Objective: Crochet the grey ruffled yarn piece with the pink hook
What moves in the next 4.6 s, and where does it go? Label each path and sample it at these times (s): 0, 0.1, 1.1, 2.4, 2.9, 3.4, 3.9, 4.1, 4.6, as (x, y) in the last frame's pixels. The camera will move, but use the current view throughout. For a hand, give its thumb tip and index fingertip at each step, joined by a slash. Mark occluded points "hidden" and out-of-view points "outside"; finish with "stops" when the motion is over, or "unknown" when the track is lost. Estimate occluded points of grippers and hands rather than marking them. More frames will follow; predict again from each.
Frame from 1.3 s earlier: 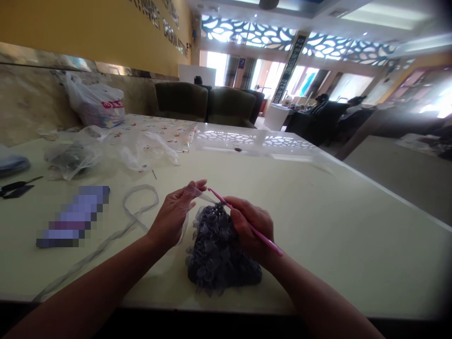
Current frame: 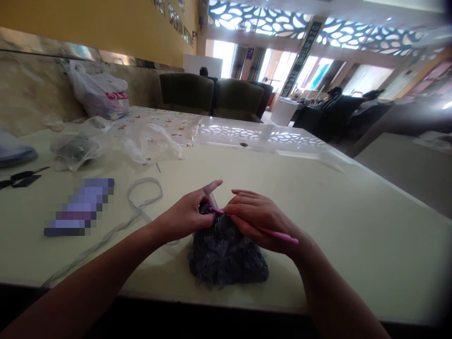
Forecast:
pink crochet hook: (254, 225) (253, 225) (232, 227) (242, 213) (246, 216) (233, 226) (259, 215) (259, 207) (262, 208)
grey ruffled crochet piece: (225, 252) (223, 251) (223, 255) (222, 254) (222, 252) (221, 254) (205, 247) (205, 247) (204, 254)
left hand: (214, 217)/(220, 216) (214, 215)/(221, 210) (223, 208)/(226, 187) (225, 204)/(229, 189) (219, 199)/(211, 167) (225, 207)/(221, 177) (205, 201)/(215, 171) (208, 202)/(217, 172) (204, 204)/(219, 173)
right hand: (233, 218)/(228, 226) (233, 217)/(231, 227) (223, 212)/(225, 220) (227, 202)/(224, 204) (229, 206)/(227, 210) (226, 209)/(228, 219) (241, 203)/(241, 218) (244, 199)/(242, 213) (244, 201)/(244, 215)

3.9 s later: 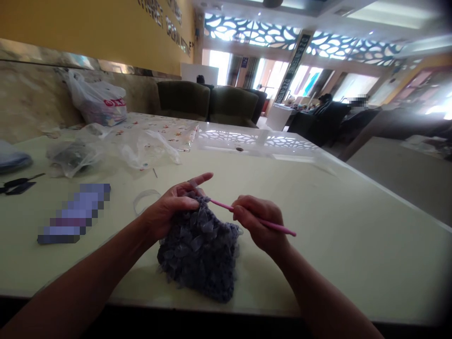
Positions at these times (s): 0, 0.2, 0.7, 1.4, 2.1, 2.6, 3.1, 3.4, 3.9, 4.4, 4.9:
pink crochet hook: (251, 218) (252, 210) (255, 211) (256, 215) (255, 209) (254, 219) (258, 220) (256, 216) (257, 216) (250, 229) (241, 214)
grey ruffled crochet piece: (200, 250) (200, 251) (198, 258) (198, 258) (203, 256) (204, 258) (201, 258) (203, 260) stops
left hand: (200, 205)/(210, 176) (202, 207)/(212, 177) (199, 208)/(213, 178) (200, 207)/(213, 176) (203, 210)/(216, 181) (207, 212)/(205, 167) (202, 208)/(214, 177) (204, 212)/(211, 172) (203, 211)/(211, 172) (202, 214)/(205, 171) (207, 215)/(219, 185)
right hand: (235, 207)/(234, 221) (237, 202)/(236, 217) (237, 204)/(238, 218) (239, 205)/(242, 221) (238, 204)/(238, 216) (234, 208)/(237, 222) (239, 209)/(242, 224) (237, 205)/(240, 220) (236, 206)/(239, 220) (228, 218)/(233, 231) (226, 209)/(228, 221)

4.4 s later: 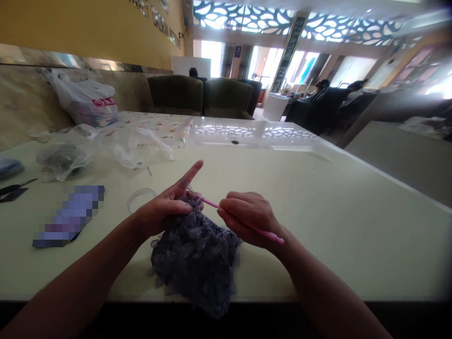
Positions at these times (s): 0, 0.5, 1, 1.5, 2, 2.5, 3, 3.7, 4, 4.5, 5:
pink crochet hook: (242, 220) (233, 207) (224, 222) (243, 208) (242, 208) (241, 208) (247, 212) (225, 222) (221, 222) (239, 218) (232, 214)
grey ruffled crochet piece: (196, 259) (196, 257) (201, 244) (213, 234) (203, 236) (196, 236) (191, 236) (194, 233) (196, 240) (193, 247) (202, 239)
grey ribbon yarn strand: (131, 212) (133, 213) (132, 219) (132, 221) (130, 216) (127, 215) (126, 210) (132, 217) (133, 221) (130, 210) (130, 220)
left hand: (193, 209)/(197, 166) (199, 210)/(211, 179) (211, 208)/(213, 184) (197, 186)/(205, 177) (200, 210)/(201, 164) (199, 203)/(202, 164) (194, 210)/(207, 188) (190, 179)/(199, 176) (208, 201)/(197, 167) (195, 204)/(201, 168) (202, 201)/(205, 174)
right hand: (219, 212)/(226, 223) (217, 202)/(220, 214) (209, 207)/(205, 201) (229, 199)/(223, 194) (229, 198)/(217, 200) (227, 200)/(214, 204) (228, 207)/(217, 213) (215, 204)/(220, 216) (214, 204)/(221, 221) (220, 211)/(220, 216) (217, 203)/(215, 210)

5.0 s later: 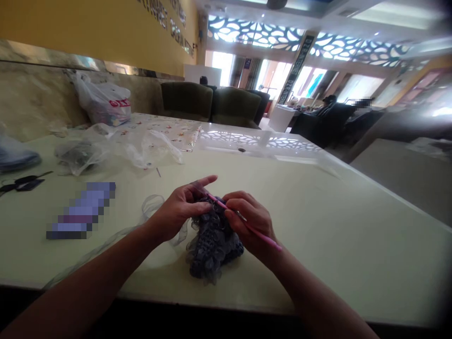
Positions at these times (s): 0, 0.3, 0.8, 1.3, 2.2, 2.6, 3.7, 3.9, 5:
pink crochet hook: (243, 220) (255, 210) (249, 212) (252, 218) (256, 225) (240, 221) (234, 231) (241, 229) (251, 215)
grey ruffled crochet piece: (213, 242) (213, 237) (216, 241) (211, 239) (199, 254) (209, 255) (199, 260) (191, 246) (222, 250)
grey ribbon yarn strand: (145, 218) (147, 216) (147, 217) (147, 217) (148, 205) (148, 218) (146, 216) (145, 207) (147, 218)
left hand: (214, 205)/(217, 179) (212, 205)/(217, 192) (215, 208)/(216, 172) (212, 207)/(206, 161) (206, 209)/(209, 169) (217, 213)/(221, 180) (218, 215)/(227, 190) (202, 205)/(219, 183) (221, 211)/(232, 203)
right hand: (229, 208)/(226, 215) (238, 201)/(233, 210) (237, 203)/(233, 214) (235, 207)/(234, 219) (235, 214)/(237, 225) (225, 212)/(226, 217) (224, 216)/(225, 225) (228, 218)/(231, 229) (238, 201)/(234, 203)

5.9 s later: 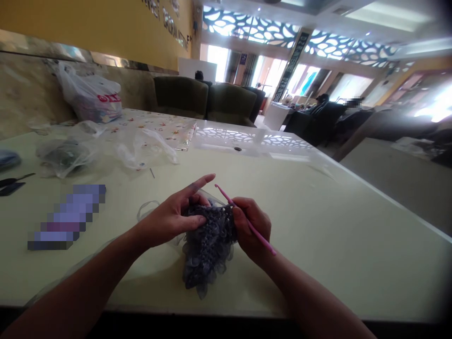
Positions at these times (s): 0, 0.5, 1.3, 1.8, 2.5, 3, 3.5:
pink crochet hook: (245, 219) (240, 222) (246, 210) (240, 217) (240, 217) (243, 211) (256, 202)
grey ruffled crochet piece: (208, 245) (204, 242) (217, 238) (209, 237) (210, 240) (212, 237) (224, 227)
grey ribbon yarn strand: (140, 218) (143, 217) (146, 211) (150, 209) (148, 215) (147, 214) (172, 222)
left hand: (205, 219)/(212, 176) (205, 201)/(211, 188) (200, 214)/(207, 208) (205, 201)/(203, 182) (199, 187)/(204, 180) (197, 187)/(204, 184) (194, 190)/(199, 191)
right hand: (234, 208)/(229, 208) (230, 210)/(226, 210) (236, 200)/(233, 201) (231, 207)/(226, 206) (230, 208)/(226, 207) (235, 202)/(229, 205) (249, 192)/(240, 199)

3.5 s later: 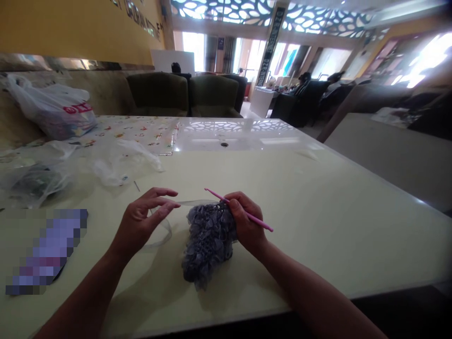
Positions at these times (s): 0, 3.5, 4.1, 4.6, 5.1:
pink crochet hook: (239, 209) hidden (245, 205) (250, 203) (249, 205)
grey ruffled crochet piece: (209, 240) hidden (221, 232) (222, 237) (222, 239)
grey ribbon yarn strand: (155, 245) (138, 302) (165, 303) (189, 236) (171, 289)
left hand: (175, 206)/(181, 206) (103, 158)/(114, 150) (193, 189)/(203, 169) (157, 174)/(155, 166) (210, 205)/(217, 205)

